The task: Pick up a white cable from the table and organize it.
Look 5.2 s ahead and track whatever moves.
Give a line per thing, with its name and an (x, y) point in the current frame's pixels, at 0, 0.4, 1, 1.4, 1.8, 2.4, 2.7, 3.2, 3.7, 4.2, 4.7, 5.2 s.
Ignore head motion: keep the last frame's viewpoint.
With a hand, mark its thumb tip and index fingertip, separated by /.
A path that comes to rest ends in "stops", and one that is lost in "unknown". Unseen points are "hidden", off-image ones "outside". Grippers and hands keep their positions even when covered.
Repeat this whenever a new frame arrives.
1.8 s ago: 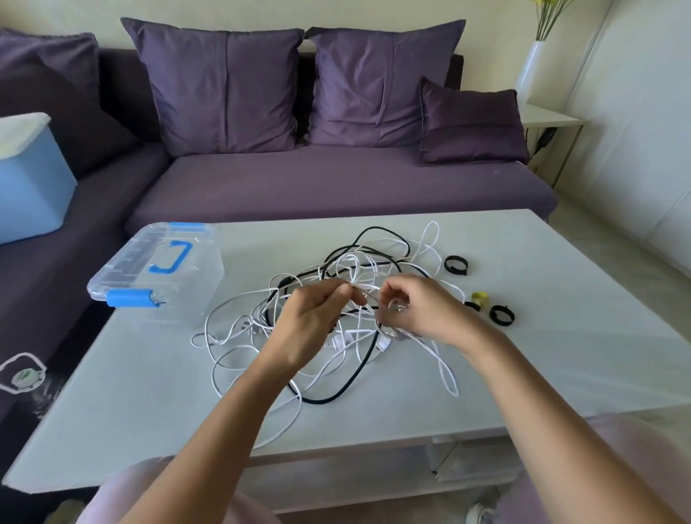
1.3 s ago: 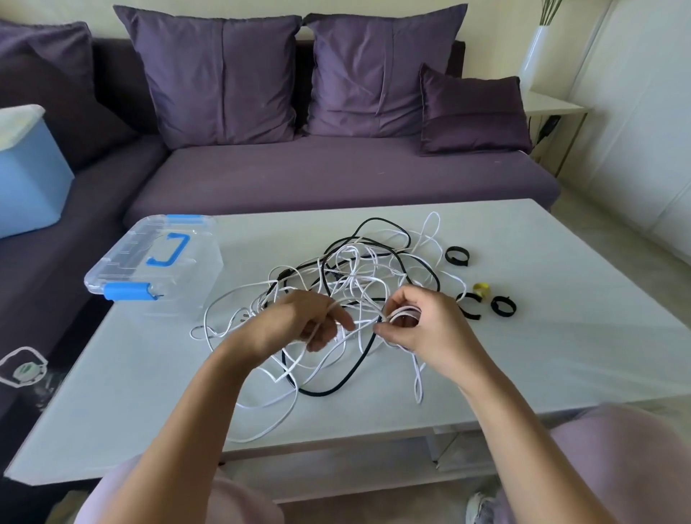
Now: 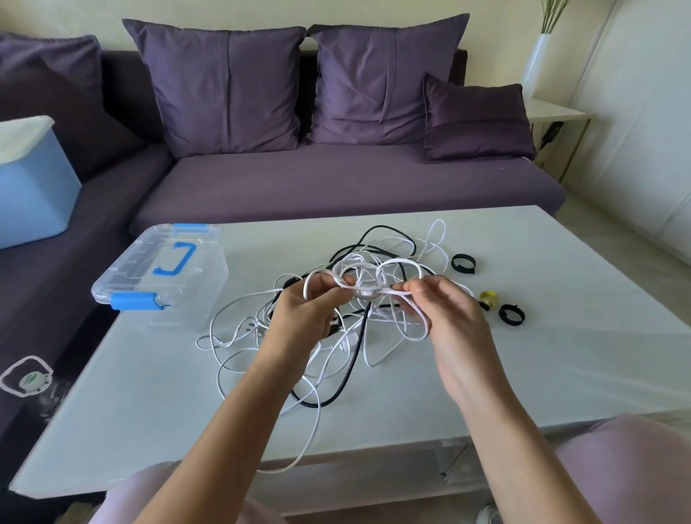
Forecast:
white power cable with two-prong plug: (369, 292) (367, 295) (381, 307) (383, 304) (376, 297) (371, 292) (390, 297) (390, 285) (391, 277) (380, 329) (393, 329) (409, 297)
left hand: (347, 292)/(347, 293) (305, 278)/(313, 272) (333, 297)/(327, 295) (335, 298)/(339, 314) (346, 292)/(361, 294) (347, 285)/(373, 294) (356, 276)/(383, 292) (321, 278)/(335, 283) (310, 258)/(312, 279) (325, 269)/(317, 294) (285, 273)/(256, 308) (247, 276)/(253, 293)
right hand: (413, 282)/(404, 293) (432, 282)/(430, 299) (449, 276)/(458, 296) (486, 254)/(484, 251) (395, 290)/(392, 289) (393, 310)/(383, 315) (416, 276)/(411, 281) (440, 237)/(433, 245) (482, 230)/(461, 237) (402, 334)/(403, 362) (374, 304)/(367, 307) (416, 281)/(407, 285)

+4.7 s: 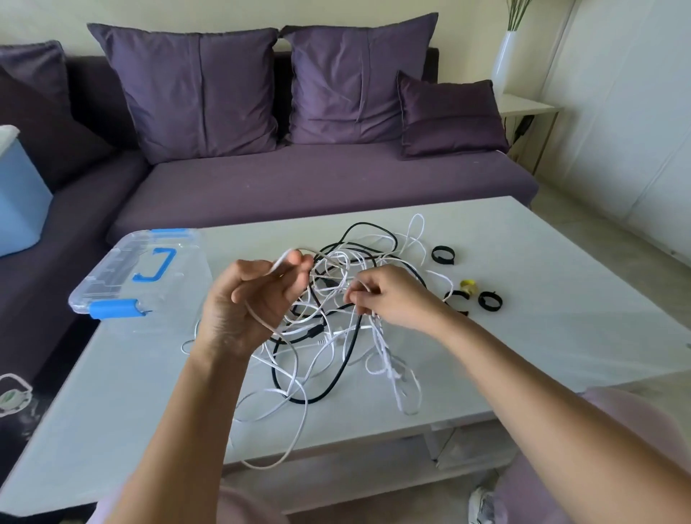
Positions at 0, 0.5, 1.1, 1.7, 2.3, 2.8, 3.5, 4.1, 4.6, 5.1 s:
white power cable with two-prong plug: (373, 319) (387, 287) (359, 318) (366, 315) (389, 291) (392, 289) (378, 296) (357, 303) (315, 299) (311, 326)
left hand: (263, 268)/(236, 305) (228, 277)/(234, 293) (336, 277)/(343, 291) (351, 289)/(347, 300) (370, 299)/(373, 329) (366, 301)/(389, 304) (330, 274)/(339, 284) (352, 305)/(365, 302) (306, 262)/(316, 264) (296, 253)/(257, 311)
right hand: (355, 297)/(349, 300) (393, 271)/(385, 276) (337, 302)/(356, 304) (368, 315)/(372, 308) (419, 282)/(423, 282) (416, 288)/(422, 286) (411, 326)/(407, 299) (353, 271)/(349, 283) (313, 325)/(321, 332) (334, 300)/(352, 313)

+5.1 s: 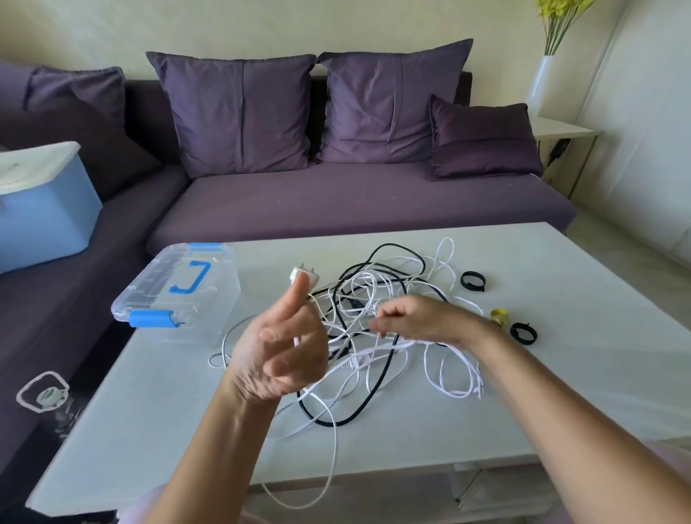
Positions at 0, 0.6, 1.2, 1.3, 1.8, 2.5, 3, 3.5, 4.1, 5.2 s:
white power cable with two-prong plug: (340, 351) (336, 296) (304, 352) (299, 352) (340, 332) (335, 301) (281, 331) (307, 359) (361, 328) (283, 345)
left hand: (331, 279)/(291, 335) (342, 300)/(369, 312) unknown
right hand: (364, 324)/(381, 339) (370, 237)/(359, 263) (357, 375)/(333, 372) (372, 368)/(358, 374) (453, 240)/(454, 258) (371, 241)/(348, 243) (353, 383)/(349, 381) (382, 343)/(389, 350) (435, 223)/(460, 244) (386, 399)/(369, 395)

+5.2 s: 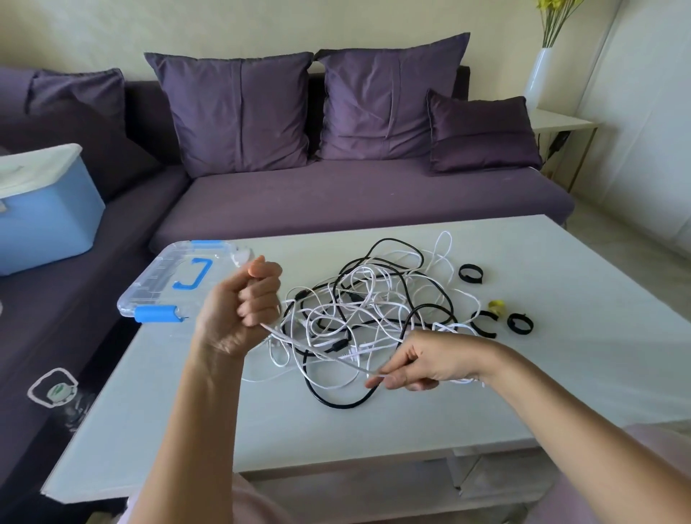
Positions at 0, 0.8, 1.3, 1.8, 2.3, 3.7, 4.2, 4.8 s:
white power cable with two-prong plug: (283, 336) (362, 327) (336, 291) (341, 310) (349, 313) (332, 328) (343, 315) (347, 338)
left hand: (282, 269)/(283, 277) (384, 356)/(369, 370) (347, 289)/(358, 317) (365, 315)/(382, 343) (361, 313)/(378, 334) (359, 344)/(345, 369) (355, 329)/(343, 361) (375, 341)/(356, 401)
right hand: (383, 386)/(367, 384) (434, 249)/(453, 254) (435, 203)/(426, 226) (476, 205)/(465, 208) (460, 199)/(442, 204) (404, 283)/(415, 289) (447, 228)/(471, 250) (477, 218)/(484, 227)

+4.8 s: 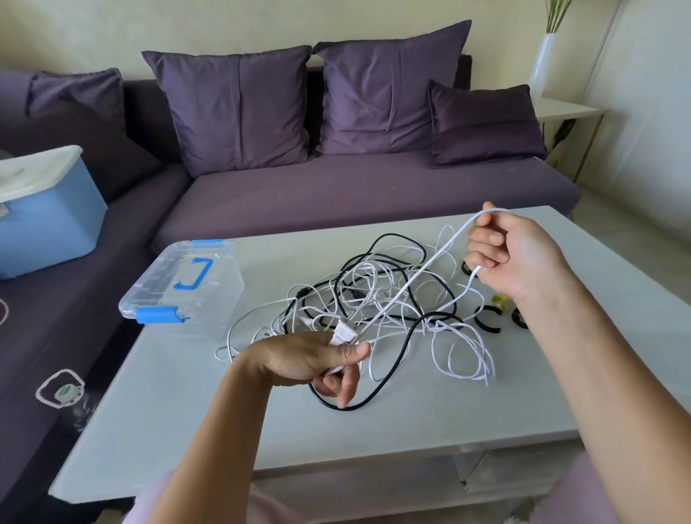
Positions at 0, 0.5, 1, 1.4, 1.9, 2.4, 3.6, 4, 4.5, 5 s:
white power cable with two-prong plug: (348, 337) (307, 304) (298, 323) (325, 336) (323, 325) (295, 321) (344, 334) (325, 314) (311, 337) (352, 349)
left hand: (376, 340)/(357, 400) (290, 272)/(327, 285) (297, 268)/(276, 291) (357, 342)/(333, 363) (326, 285)/(351, 300) (300, 282)/(310, 257) (356, 291)/(389, 313) (323, 273)/(358, 287) (338, 296)/(330, 307) (368, 374)/(358, 386)
right hand: (479, 212)/(486, 221) (373, 306)/(354, 335) (386, 357)/(383, 368) (397, 308)/(403, 317) (392, 259)/(386, 277) (351, 369)/(328, 370) (363, 262)/(352, 277) (355, 299)/(336, 308) (362, 379)/(358, 386) (426, 247)/(420, 248)

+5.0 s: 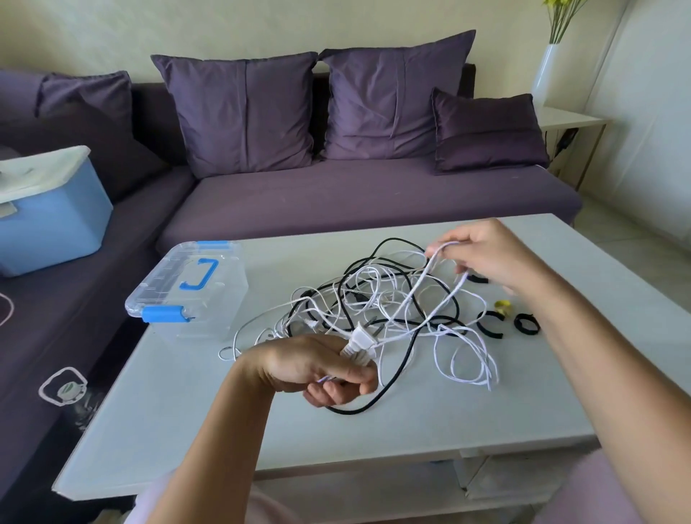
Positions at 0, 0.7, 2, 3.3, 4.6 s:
white power cable with two-prong plug: (356, 351) (324, 317) (340, 329) (314, 333) (289, 324)
left hand: (372, 376)/(363, 388) (319, 283)/(344, 305) (359, 305)/(375, 336) (344, 318)/(318, 339) (293, 265)/(292, 272)
right hand: (430, 252)/(425, 252) (367, 317)/(361, 339) (436, 257)/(429, 287) (390, 310)/(403, 319) (340, 391)/(325, 392)

